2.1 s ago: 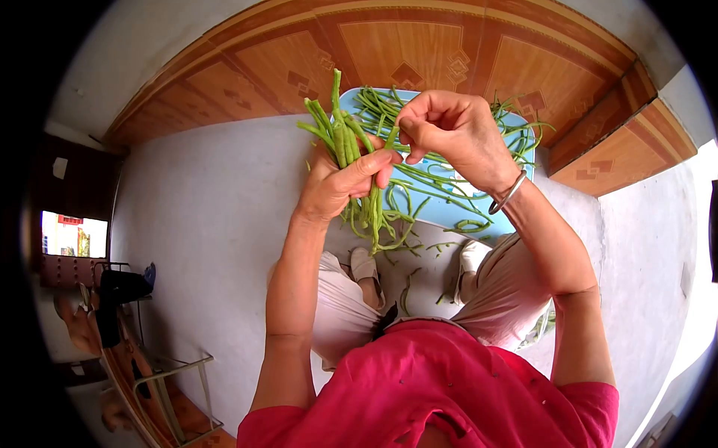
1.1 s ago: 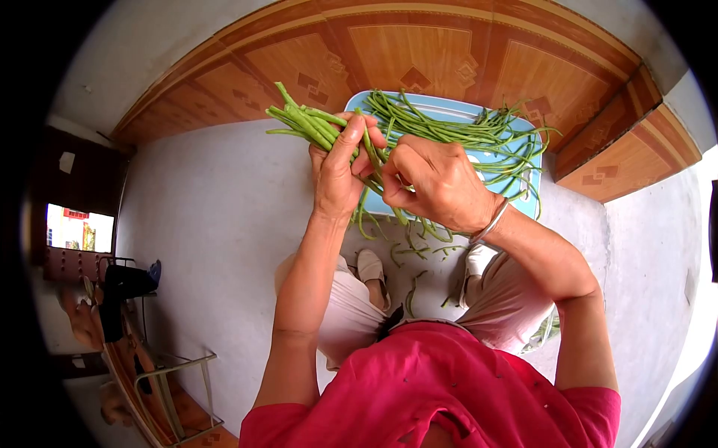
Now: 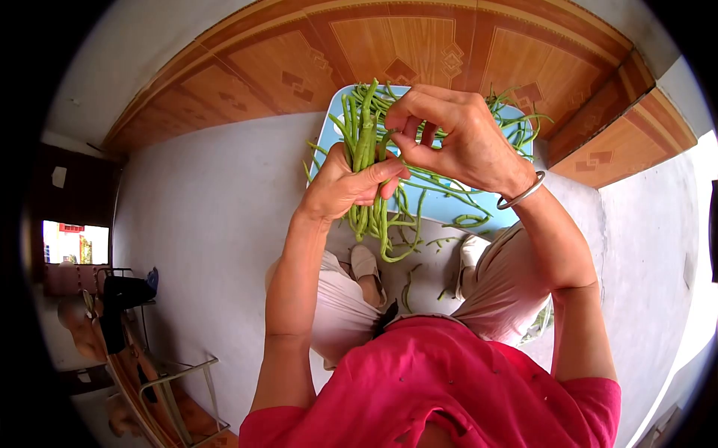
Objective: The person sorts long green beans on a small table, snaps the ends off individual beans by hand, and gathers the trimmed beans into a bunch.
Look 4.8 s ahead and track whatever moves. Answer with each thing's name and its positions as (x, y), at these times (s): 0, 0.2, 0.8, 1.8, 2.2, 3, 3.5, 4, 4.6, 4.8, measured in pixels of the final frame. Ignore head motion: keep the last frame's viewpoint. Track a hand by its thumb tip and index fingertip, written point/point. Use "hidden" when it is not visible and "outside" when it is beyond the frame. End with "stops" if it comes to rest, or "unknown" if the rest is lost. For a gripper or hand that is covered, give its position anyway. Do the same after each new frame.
bunch of trimmed long green beans: (366, 170) (364, 171) (341, 165) (324, 154) (319, 155) (277, 184) (274, 199) (257, 205) (243, 221) (249, 215)
long green bean: (381, 196) (378, 198) (375, 193) (367, 159) (366, 160) (324, 159) hidden hidden hidden hidden
short green bean: hidden hidden hidden hidden (366, 141) (366, 141) (366, 141) (366, 141) (325, 144) (326, 160)
left hand: (398, 161)/(404, 174) (398, 163)/(402, 176) (355, 134)/(372, 140) (317, 113)/(349, 106) (287, 108)/(321, 94) (178, 151)/(184, 158) (184, 155)/(193, 165) (180, 163)/(188, 177) (162, 192)/(176, 207) (168, 188)/(182, 202)
right hand: (403, 135)/(397, 125) (413, 141)/(406, 130) (404, 123)/(411, 135) (360, 158)/(375, 186) (362, 157)/(374, 186) (436, 175)/(440, 177) (422, 172)/(427, 169) (375, 166)/(365, 157) (345, 158)/(339, 154) (337, 164)/(325, 152)

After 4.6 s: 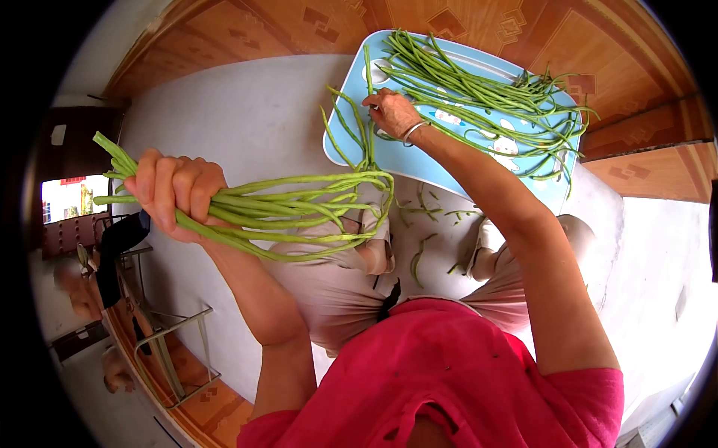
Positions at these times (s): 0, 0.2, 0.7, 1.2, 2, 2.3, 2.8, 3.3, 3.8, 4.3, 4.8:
bunch of trimmed long green beans: (241, 209) (250, 202) (260, 197) (264, 188) (325, 143) (340, 154) (358, 158) (371, 164) (348, 158) (349, 150) (307, 149)
short green bean: (371, 106) (366, 126) hidden hidden hidden hidden hidden hidden hidden hidden hidden
long green bean: hidden hidden hidden (461, 110) (447, 97) (393, 159) (388, 182) (405, 191) (398, 186) (449, 167) (430, 149)
left hand: (126, 180)/(145, 199) (132, 173)/(153, 193) (144, 158)/(164, 182) (164, 136)/(185, 162) (341, 85)/(339, 82) (380, 101)/(377, 86) (403, 141)/(407, 123) (418, 144)/(430, 140) (341, 88)/(369, 82) (334, 78)/(357, 74) (267, 74)/(274, 85)
right hand: (374, 113)/(367, 106) (363, 118)/(350, 102) (458, 113)/(462, 107) (457, 117)/(462, 110) (436, 75)/(448, 84) (390, 147)/(405, 151) (474, 114)/(442, 86) (506, 65)/(505, 81) (421, 167)/(414, 161) (422, 140)/(409, 166) (431, 147)/(438, 183)

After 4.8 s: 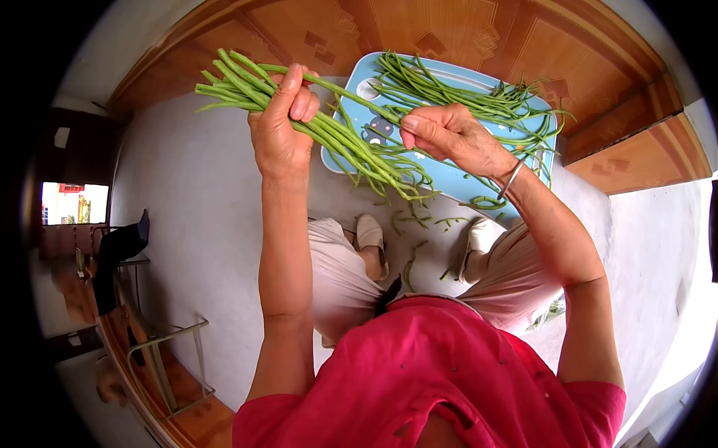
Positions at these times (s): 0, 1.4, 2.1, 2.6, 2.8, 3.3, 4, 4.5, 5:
bunch of trimmed long green beans: (316, 125) (323, 130) (302, 123) (337, 125) (349, 127) (310, 128) (314, 129) (349, 122) (356, 123)
long green bean: (406, 123) (394, 126) (519, 353) (424, 98) (402, 110) (315, 140) hidden hidden hidden
long green bean: hidden hidden hidden hidden hidden hidden (463, 117) (445, 90) (400, 140)
left hand: (292, 70)/(296, 77) (325, 80)/(344, 81) (273, 75)/(305, 84) (355, 86)/(379, 73) (375, 92)/(393, 90) (269, 74)/(287, 75) (280, 78)/(295, 80) (351, 72)/(357, 70) (380, 84)/(372, 84)
right hand: (407, 122)/(415, 153) (401, 128)/(382, 127) (501, 326)/(496, 325) (423, 93)/(405, 100) (408, 109)/(393, 121) (467, 115)/(467, 115) (464, 115)/(465, 114) (445, 96)/(458, 93) (414, 131)/(427, 118)

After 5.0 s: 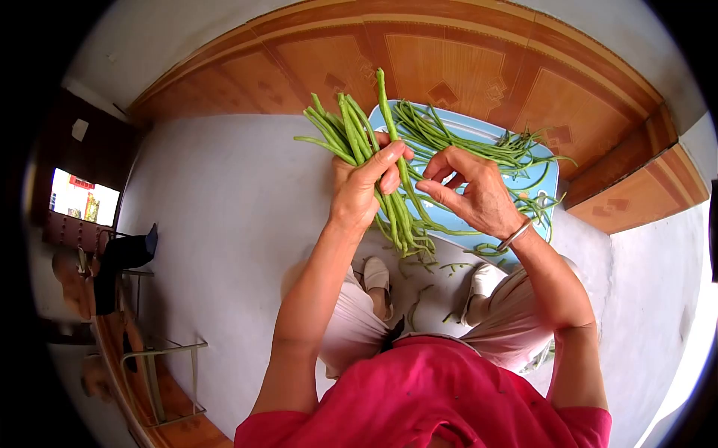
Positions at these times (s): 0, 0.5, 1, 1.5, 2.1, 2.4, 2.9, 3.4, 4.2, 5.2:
bunch of trimmed long green beans: (376, 179) (400, 190) (409, 190) (386, 179) (333, 173) (339, 180) (316, 188) (327, 213) (328, 203) (370, 175)
long green bean: (413, 196) (424, 211) (430, 215) (426, 210) (371, 167) (372, 170) (346, 187) (304, 242) hidden hidden
long green bean: hidden hidden hidden hidden hidden hidden hidden (467, 204) (458, 196) (452, 156)
left hand: (398, 145)/(391, 144) (431, 184)/(427, 178) (437, 181)/(436, 178) (396, 150)/(407, 147) (282, 122)/(298, 110) (282, 121)/(301, 109) (220, 140)/(236, 129) (239, 140)/(249, 141) (268, 135)/(284, 135) (360, 126)/(376, 119)
right hand: (426, 188)/(437, 176) (482, 137)/(469, 118) (485, 127)/(488, 129) (443, 168)/(447, 170) (452, 283)/(440, 276) (430, 230)/(431, 218) (441, 275)/(438, 270) (491, 254)/(487, 243) (458, 199)/(460, 196) (453, 161)/(458, 159)

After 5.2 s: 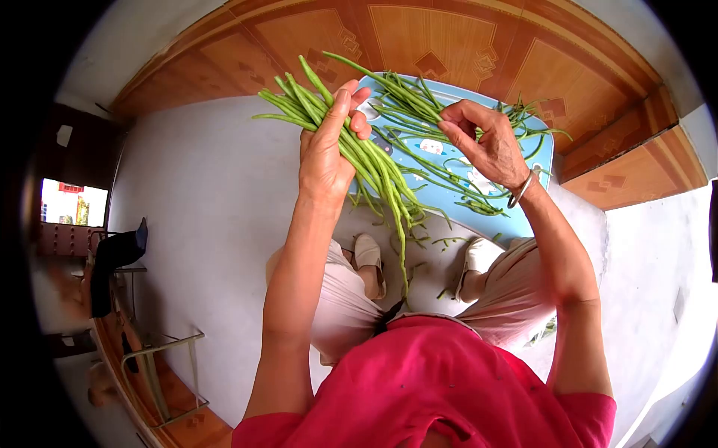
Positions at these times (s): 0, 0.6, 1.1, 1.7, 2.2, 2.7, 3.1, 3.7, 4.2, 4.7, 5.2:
bunch of trimmed long green beans: (353, 146) (326, 155) (300, 158) (294, 160) (297, 179) (299, 163) (327, 153) (348, 146) (349, 146) (290, 156) (270, 165)
long green bean: (443, 123) (420, 142) (390, 154) (368, 164) hidden hidden hidden hidden hidden hidden hidden
long green bean: hidden hidden hidden (492, 162) (473, 147) (467, 149) (480, 112) (448, 138) (420, 168) (406, 143) (336, 109)
left hand: (341, 93)/(358, 86) (252, 95)/(257, 92) (213, 115)/(217, 114) (207, 115)/(209, 115) (214, 112)/(220, 116) (242, 109)/(252, 105) (296, 96)/(305, 101) (337, 92)/(347, 87) (352, 97)/(366, 97) (201, 107)/(208, 117) (162, 143)/(169, 150)
right hand: (445, 128)/(449, 126) (461, 163)/(454, 174) (469, 186)/(466, 193) (434, 195)/(430, 208) (464, 149)/(462, 149) (458, 149)/(460, 145) (474, 112)/(472, 111) (454, 146)/(454, 138) (424, 162)/(416, 173) (472, 163)/(465, 176) (481, 170)/(482, 173)

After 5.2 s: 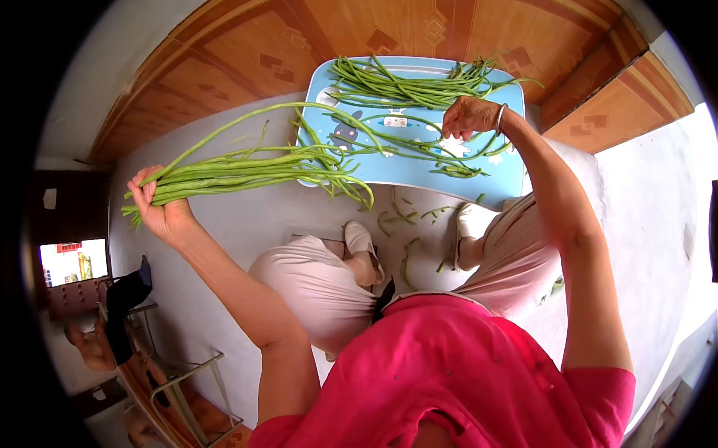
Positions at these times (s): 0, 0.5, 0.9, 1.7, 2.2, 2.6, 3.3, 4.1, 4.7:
bunch of trimmed long green beans: (230, 176) (224, 191) (232, 183) (272, 146) (257, 147) (242, 146) (209, 165) (236, 165) (294, 136)
long green bean: (421, 120) (421, 120) (414, 117) (357, 129) (354, 140) (337, 144) (280, 152) hidden hidden
long green bean: (409, 142) (409, 142) (409, 142) hidden hidden hidden hidden (407, 126) (380, 90)
left hand: (129, 182)/(136, 187) (134, 172)/(142, 175) (161, 150)/(168, 154) (239, 102)/(249, 91) (233, 106)/(237, 88) (228, 108)/(239, 89) (168, 138)/(178, 130) (182, 134)/(190, 131) (273, 92)/(283, 81)
right hand: (445, 132)/(447, 136) (410, 139)/(413, 136) (406, 126)/(408, 124) (375, 131)/(377, 130) (382, 151)/(391, 145) (374, 155)/(383, 158) (396, 141)/(396, 146) (407, 130)/(408, 125) (392, 96)/(395, 93)

